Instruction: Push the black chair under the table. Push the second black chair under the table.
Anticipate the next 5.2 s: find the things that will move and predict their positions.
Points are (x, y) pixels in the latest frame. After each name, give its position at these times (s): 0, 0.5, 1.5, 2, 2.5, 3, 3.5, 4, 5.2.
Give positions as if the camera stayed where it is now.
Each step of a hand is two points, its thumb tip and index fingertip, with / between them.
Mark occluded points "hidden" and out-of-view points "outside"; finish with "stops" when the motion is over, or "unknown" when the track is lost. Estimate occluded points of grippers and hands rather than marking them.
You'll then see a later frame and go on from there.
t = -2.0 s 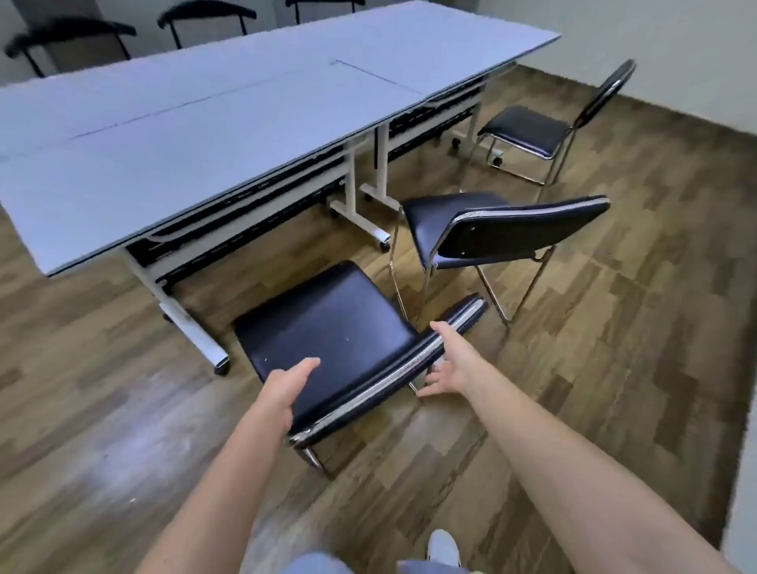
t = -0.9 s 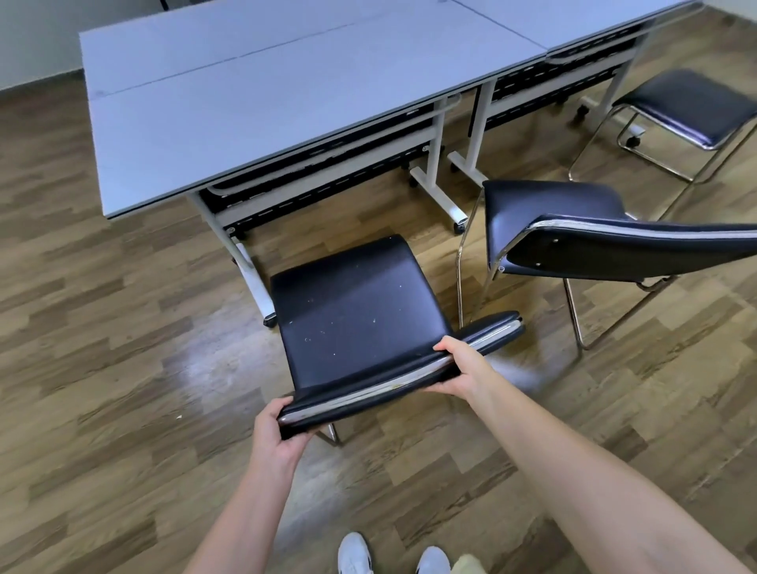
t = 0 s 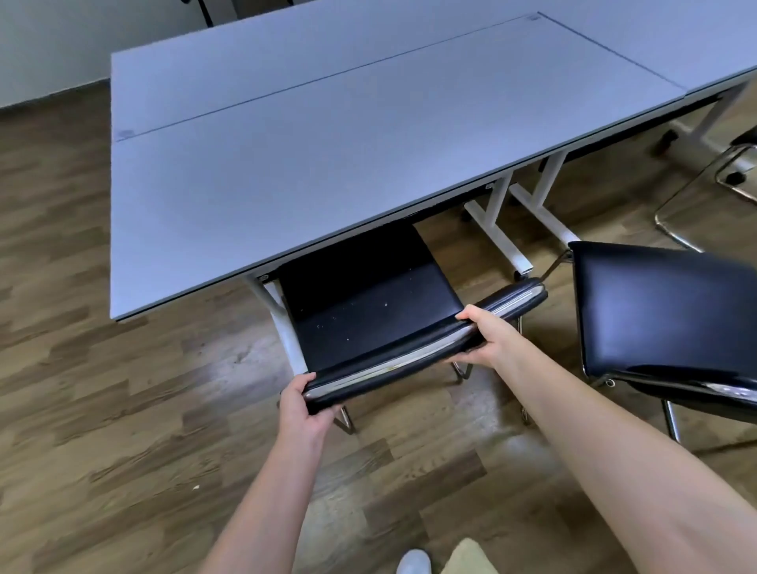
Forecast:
black padded chair with chrome frame: (384, 322) (376, 308) (368, 302) stops
black padded chair with chrome frame: (668, 331) (668, 331) (668, 331) (668, 331) (658, 341) (649, 341) (630, 325) (606, 274) (558, 239)
left hand: (322, 376)/(322, 371) (313, 351)/(317, 348) (651, 388)/(612, 407) outside outside outside outside outside/(745, 282) (709, 187)/(695, 198)
right hand: (450, 319)/(451, 321) (436, 300)/(440, 301) outside/(713, 405) outside outside outside outside outside outside

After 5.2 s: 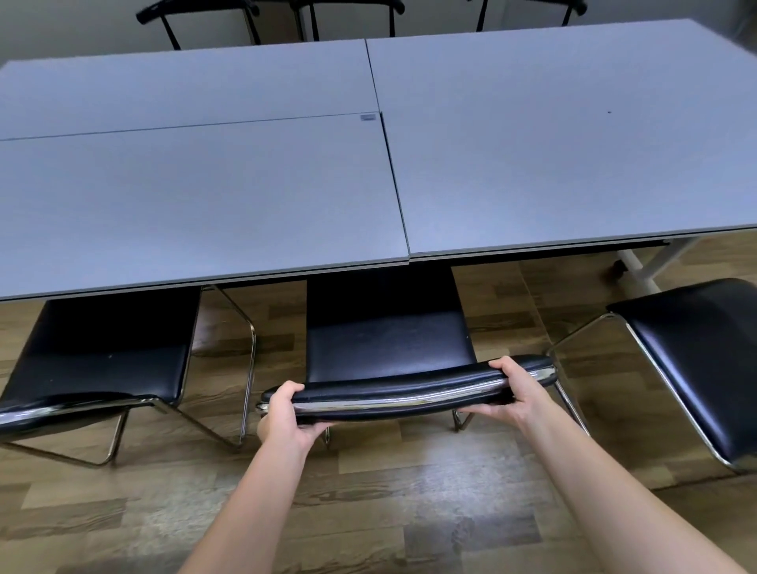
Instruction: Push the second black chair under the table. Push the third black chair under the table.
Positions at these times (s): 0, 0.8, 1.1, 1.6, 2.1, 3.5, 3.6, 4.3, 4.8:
black padded chair with chrome frame: (390, 349) (370, 323) stops
black padded chair with chrome frame: (698, 361) (698, 361) (698, 361) (698, 361) (753, 391) (688, 314) (692, 316) stops
left hand: (312, 387)/(301, 393) (543, 446)/(509, 453) outside outside outside outside outside outside outside
right hand: (481, 366)/(479, 371) outside/(734, 494) outside outside outside outside outside outside outside

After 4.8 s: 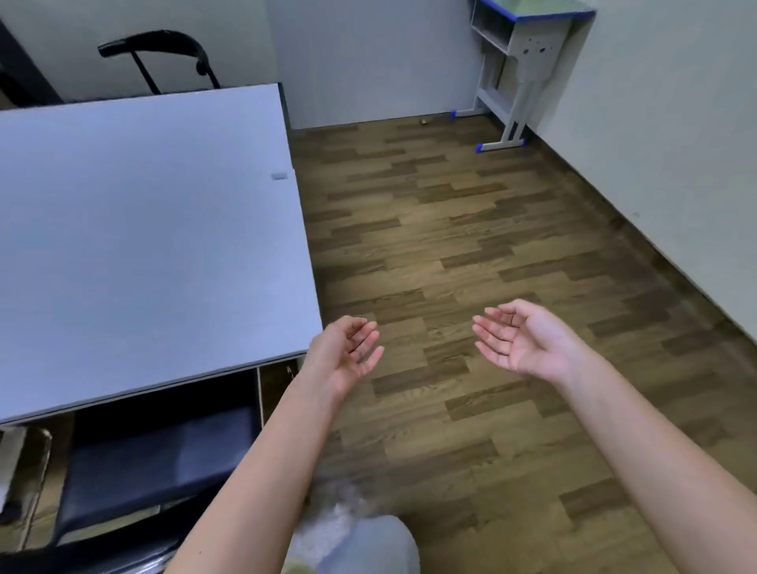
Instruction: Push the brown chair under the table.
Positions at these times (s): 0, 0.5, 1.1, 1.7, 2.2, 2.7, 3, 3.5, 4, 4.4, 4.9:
brown chair with curved black backrest: (160, 53) (160, 53) (160, 53) (160, 53) (160, 53) (160, 53) (160, 53) (172, 60) (162, 87) (159, 83) (161, 95)
left hand: (368, 324)/(371, 321) (383, 177)/(386, 174) (363, 99)/(365, 96) (314, 47)/(316, 45) (286, 20)/(286, 17) (220, 6)/(223, 23) (197, 10)/(203, 29) (186, 21)/(201, 43) (189, 55)/(199, 66) (192, 53)/(197, 59) (185, 52)/(188, 54)
right hand: (491, 312)/(488, 314) (438, 161)/(434, 161) (398, 78)/(394, 81) (344, 27)/(343, 27) (289, 2)/(291, 2) outside (183, 4)/(186, 3) (143, 17)/(148, 34) (137, 45)/(132, 53) (131, 39)/(139, 40) (119, 53)/(117, 60)

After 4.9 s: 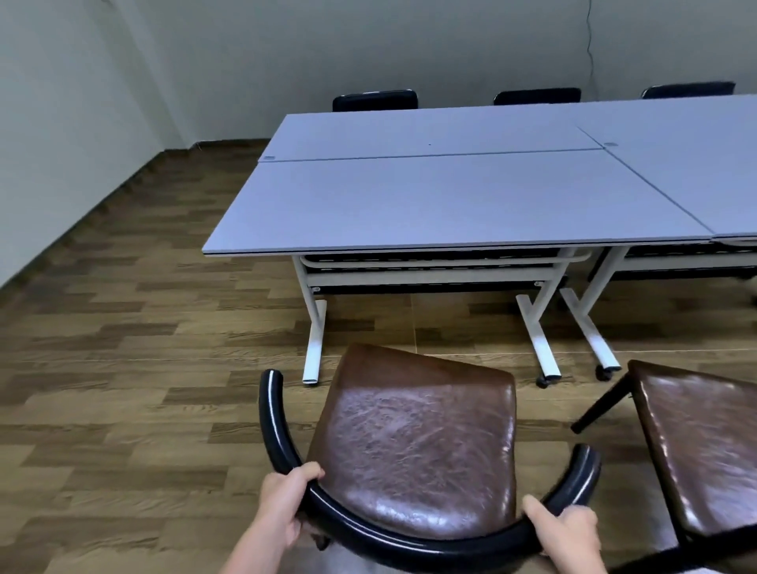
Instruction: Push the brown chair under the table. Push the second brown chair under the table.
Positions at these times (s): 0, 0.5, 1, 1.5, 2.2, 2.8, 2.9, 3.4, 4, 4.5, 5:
brown chair with curved black backrest: (420, 450) (419, 423) (394, 364) (392, 342) (387, 336) (381, 330) stops
brown chair with curved black backrest: (704, 450) (704, 450) (704, 450) (704, 450) (704, 450) (704, 450) (704, 450) (704, 450) (704, 450) outside outside
left hand: (322, 476)/(317, 477) (300, 392)/(297, 388) (296, 324)/(295, 321) (303, 286)/(302, 283) (297, 261)/(295, 275) (393, 338)/(380, 357) (425, 353)/(421, 369) (596, 421)/(570, 438) outside outside outside
right hand: (510, 488)/(538, 528) (537, 426)/(538, 438) (492, 312)/(493, 312) (478, 269)/(481, 267) (465, 263)/(468, 266) (527, 298)/(519, 305) (547, 315)/(538, 322) (737, 386)/(715, 400) outside outside outside

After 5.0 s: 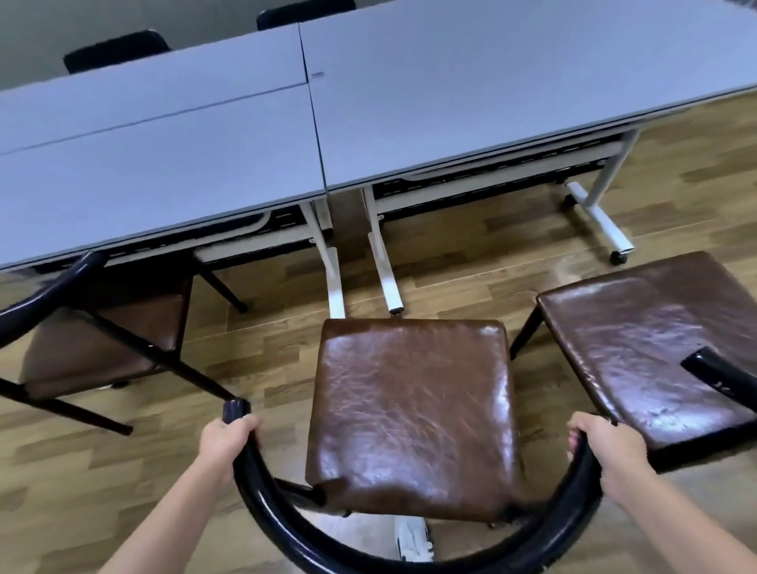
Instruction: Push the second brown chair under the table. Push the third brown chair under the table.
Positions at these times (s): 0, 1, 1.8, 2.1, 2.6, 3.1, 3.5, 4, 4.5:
brown chair with curved black backrest: (414, 426) (366, 301) (364, 288) (364, 290) (361, 284) stops
brown chair with curved black backrest: (662, 355) (662, 355) (662, 355) (662, 355) (662, 355) (662, 355) (662, 355) (662, 355) (723, 357)
left hand: (263, 419)/(257, 426) (242, 275)/(236, 274) (243, 248)/(231, 239) (244, 249)/(233, 245) (232, 236)/(208, 255) (303, 321)/(321, 338) (366, 330)/(371, 349) (627, 357)/(615, 369) (741, 362)/(708, 373)
right hand: (566, 427)/(572, 428) (447, 213)/(449, 209) (433, 186)/(436, 182) (435, 186)/(436, 182) (428, 164)/(439, 186) (493, 224)/(486, 255) (596, 248)/(582, 269) outside outside

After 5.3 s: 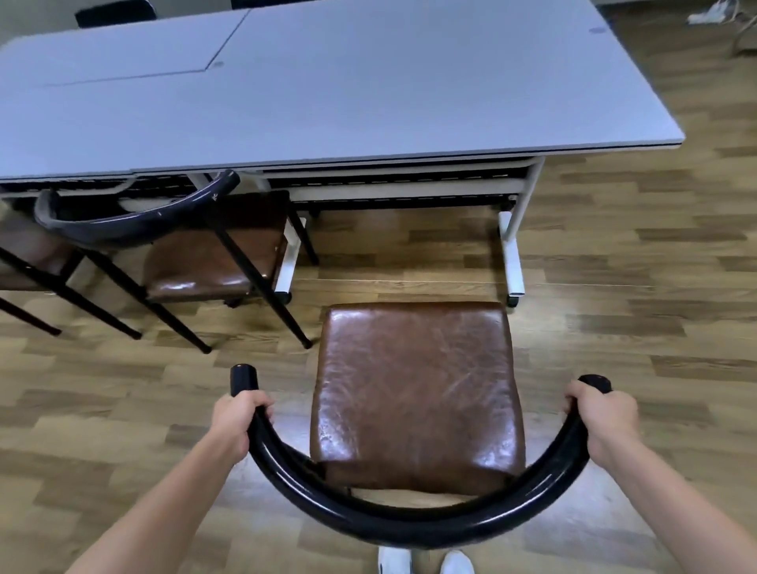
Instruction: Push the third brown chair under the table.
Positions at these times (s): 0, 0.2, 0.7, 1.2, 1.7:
brown chair with curved black backrest: (418, 405) (422, 378) (436, 289) (444, 265) (444, 265)
left hand: (270, 406)/(266, 401) (280, 356)/(276, 352) (333, 240)/(327, 235) (351, 194)/(345, 188) (353, 191)/(346, 187)
right hand: (565, 397)/(569, 399) (558, 335)/(563, 335) (549, 222)/(552, 227) (547, 176)/(551, 181) (550, 175)/(549, 175)

